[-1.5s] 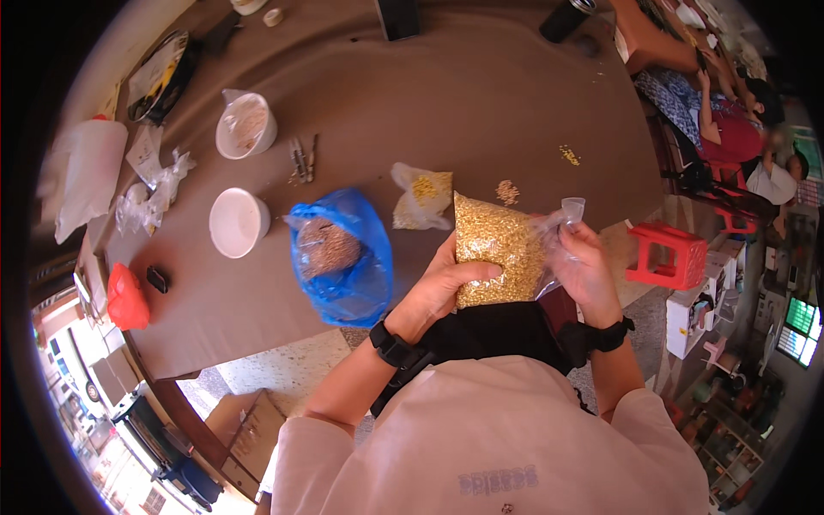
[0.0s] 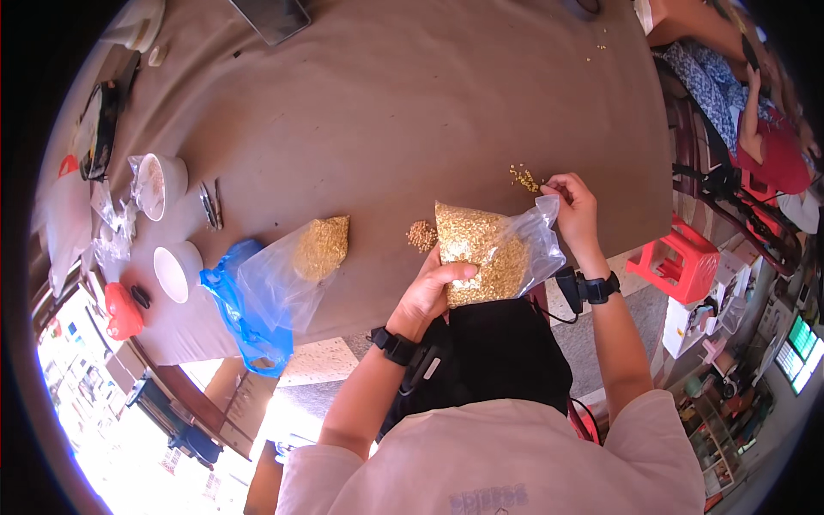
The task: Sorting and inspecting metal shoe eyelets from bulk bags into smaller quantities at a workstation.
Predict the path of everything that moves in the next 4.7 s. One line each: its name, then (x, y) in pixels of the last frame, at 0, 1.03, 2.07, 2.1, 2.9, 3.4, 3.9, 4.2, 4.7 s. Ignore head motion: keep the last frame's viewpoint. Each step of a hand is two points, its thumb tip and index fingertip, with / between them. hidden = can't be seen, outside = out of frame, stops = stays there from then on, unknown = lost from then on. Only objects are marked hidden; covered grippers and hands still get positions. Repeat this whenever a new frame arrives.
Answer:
full clear bag of gold eyelets: (487, 254) (473, 241) (482, 249) (482, 249) (376, 257) (431, 245) (447, 260) (420, 273) (374, 274)
left hand: (475, 270)/(475, 231) (470, 275)/(458, 223) (483, 283)/(476, 233) (483, 283)/(477, 233) (336, 286)/(358, 243) (391, 274)/(416, 247) (411, 288)/(423, 256) (355, 266)/(316, 248) (327, 238)/(334, 221)
right hand: (545, 187)/(550, 187) (530, 262)/(521, 260) (513, 271)/(511, 268) (514, 271)/(512, 267) (544, 183)/(543, 179) (527, 213)/(514, 199) (439, 265)/(434, 260) (416, 292)/(406, 284) (365, 267)/(352, 262)

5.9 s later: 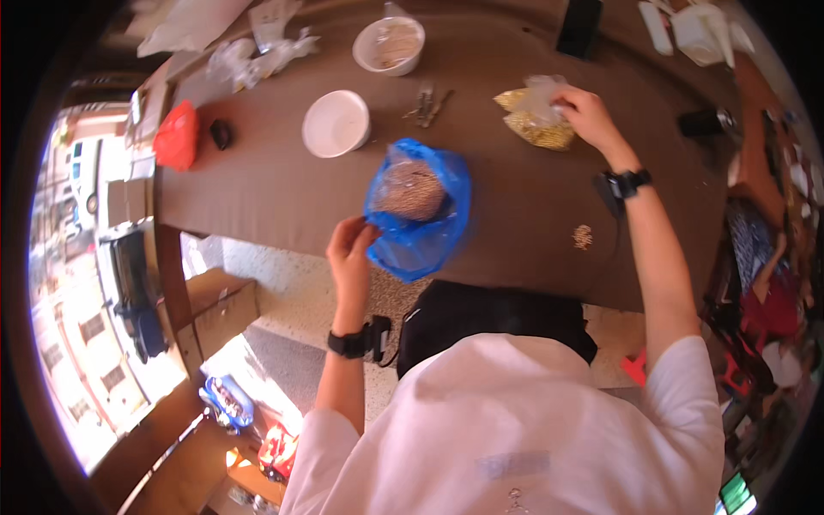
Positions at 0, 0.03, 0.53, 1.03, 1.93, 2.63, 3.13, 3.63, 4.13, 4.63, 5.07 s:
full clear bag of gold eyelets: (543, 126) (543, 123) (541, 130) (584, 124) (604, 128) stops
partly filled clear bag of gold eyelets: (519, 99) (521, 96) (565, 92) (540, 89) (583, 159) (570, 216) (561, 230) (557, 233) (570, 237) (535, 239) (542, 226)
bunch of loose gold eyelets: (643, 233) (643, 233) (643, 233) (643, 233) hidden (638, 232) (635, 237) (631, 243) (623, 254) hidden hidden
left hand: (368, 228)/(367, 218) (365, 230)/(364, 220) (485, 154)/(482, 135) (494, 71)/(495, 66) (517, 149)/(513, 111) (524, 234)/(505, 184) (538, 278)/(518, 218) (514, 245)/(509, 202) (543, 257)/(538, 198) (531, 249)/(521, 195) (521, 246)/(518, 197)
right hand: (560, 105)/(555, 96) (560, 103)/(554, 93) (564, 130)/(558, 123) (602, 117)/(601, 108) (629, 213)/(639, 224) (641, 222)/(643, 227) (635, 215)/(639, 225) (642, 210)/(642, 228) (614, 204)/(612, 238) (532, 203)/(537, 208) (520, 213)/(526, 206)

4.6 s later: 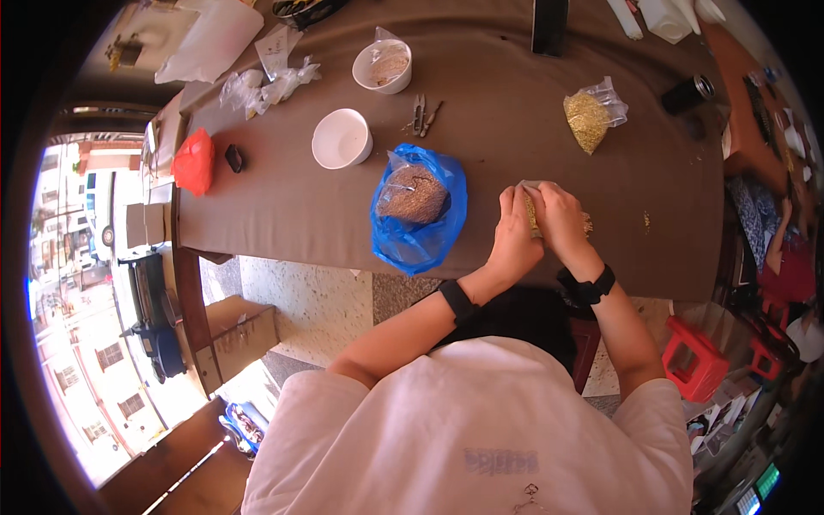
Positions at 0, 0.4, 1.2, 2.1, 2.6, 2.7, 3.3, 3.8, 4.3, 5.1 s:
partly filled clear bag of gold eyelets: (532, 212) (524, 203) (527, 209) (535, 209) (545, 208) (549, 207) (546, 210) (533, 212) stops
left hand: (536, 235)/(521, 184) (527, 234)/(518, 186) (503, 241)/(488, 191) (515, 242)/(509, 194) (533, 241)/(531, 193) (532, 240)/(530, 190) (538, 234)/(536, 187) (504, 237)/(504, 190) stops
right hand: (532, 191)/(538, 196) (524, 205)/(529, 199) (628, 239)/(640, 234) (643, 216)/(645, 215) (647, 218)/(649, 218) (650, 218)/(650, 217) (553, 215)/(554, 206) (618, 200)/(616, 195) (639, 216)/(640, 216) (636, 223)/(638, 220)

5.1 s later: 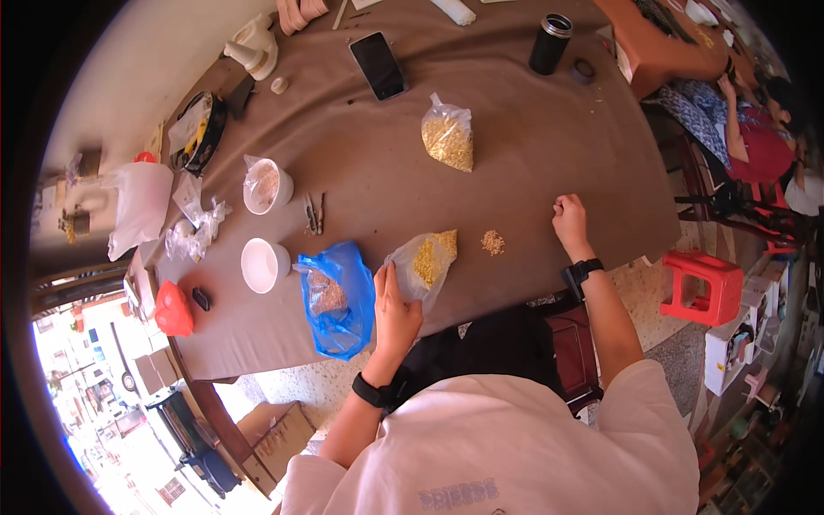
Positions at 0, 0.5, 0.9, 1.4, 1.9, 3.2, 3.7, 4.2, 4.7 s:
partly filled clear bag of gold eyelets: (427, 263) (425, 264) (428, 263) (436, 250) (422, 268) (384, 350) (371, 373) (372, 381) (395, 331)
left hand: (411, 302)/(390, 265) (408, 304)/(388, 265) (412, 301)/(394, 262) (409, 288)/(391, 256) (405, 302)/(387, 263) (416, 339)/(422, 317) (394, 367)/(403, 347) (393, 357)/(397, 352) (399, 347)/(392, 334)
right hand: (557, 207)/(558, 203) (554, 212)/(555, 205) (557, 207)/(557, 200) (408, 280)/(404, 274) (460, 271)/(455, 262) (367, 342)/(358, 330) (387, 367)/(347, 341) (346, 361)/(345, 341) (410, 333)/(389, 317)

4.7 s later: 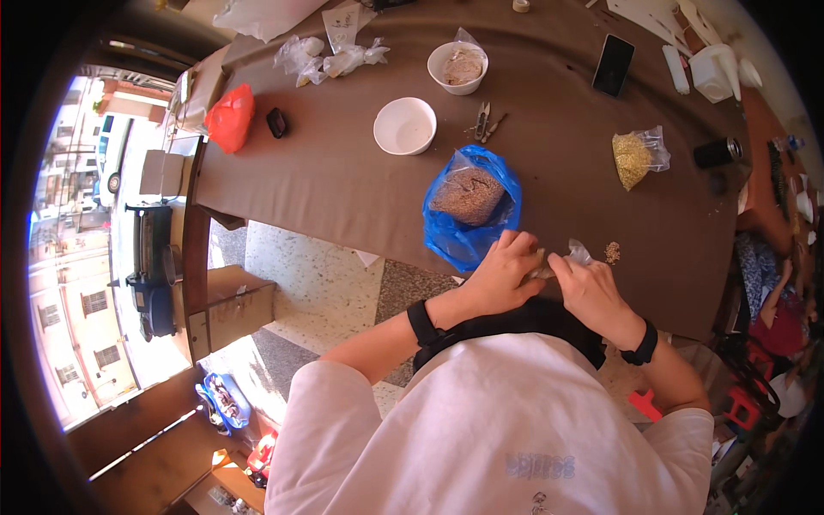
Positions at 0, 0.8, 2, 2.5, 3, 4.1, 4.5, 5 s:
partly filled clear bag of gold eyelets: (547, 269) (707, 266) (597, 273) (573, 269) (568, 252) (563, 243) (560, 250) (567, 236)
left hand: (539, 286)/(537, 271) (648, 243)/(660, 232) (561, 264)/(577, 261) (544, 262)/(554, 251) (538, 243)/(543, 230) (543, 254)/(539, 248) (556, 254)/(552, 250) (573, 242)/(571, 242)
right hand: (560, 278)/(554, 254) (643, 274)/(642, 289) (575, 249)/(577, 250) (557, 247)/(553, 242) (559, 238)/(557, 233) (553, 253)/(562, 252) (563, 252)/(565, 250) (576, 251)/(575, 245)

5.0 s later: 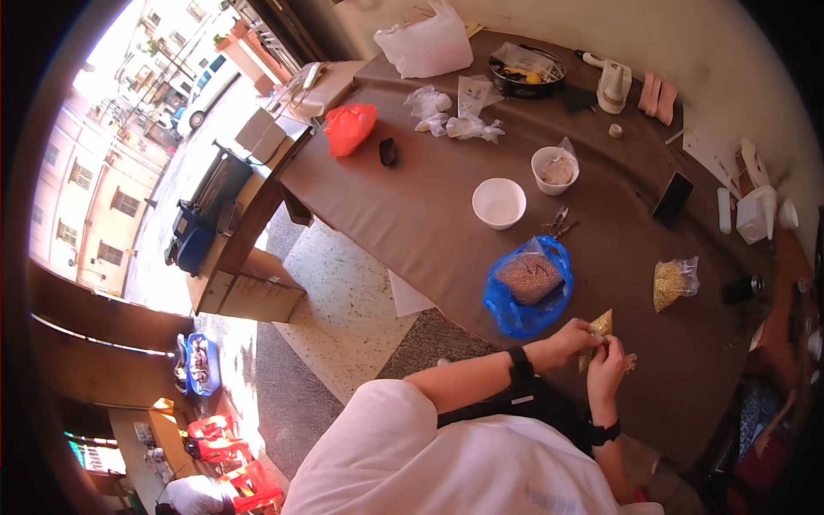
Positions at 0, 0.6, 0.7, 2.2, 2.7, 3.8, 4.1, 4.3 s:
partly filled clear bag of gold eyelets: (599, 330) (320, 286) (315, 285) (410, 134) (431, 131) stops
clear bag of copper eyelets: (529, 276) (529, 276) (529, 276) (529, 276) (529, 276) (506, 281) (505, 288) (516, 286)
left hand: (600, 340)/(598, 340) (367, 300)/(375, 299) (361, 300)/(369, 300) (419, 152)/(422, 155) (407, 156)/(412, 152) (492, 282)/(504, 261) (487, 292)/(506, 271) (495, 297)/(513, 277)
right hand: (602, 346)/(603, 340) (370, 308)/(367, 301) (363, 308)/(360, 301) (450, 240)/(451, 238) (586, 373)/(605, 383) (524, 292)/(523, 288) (508, 307)/(507, 300) (551, 219)/(561, 218)

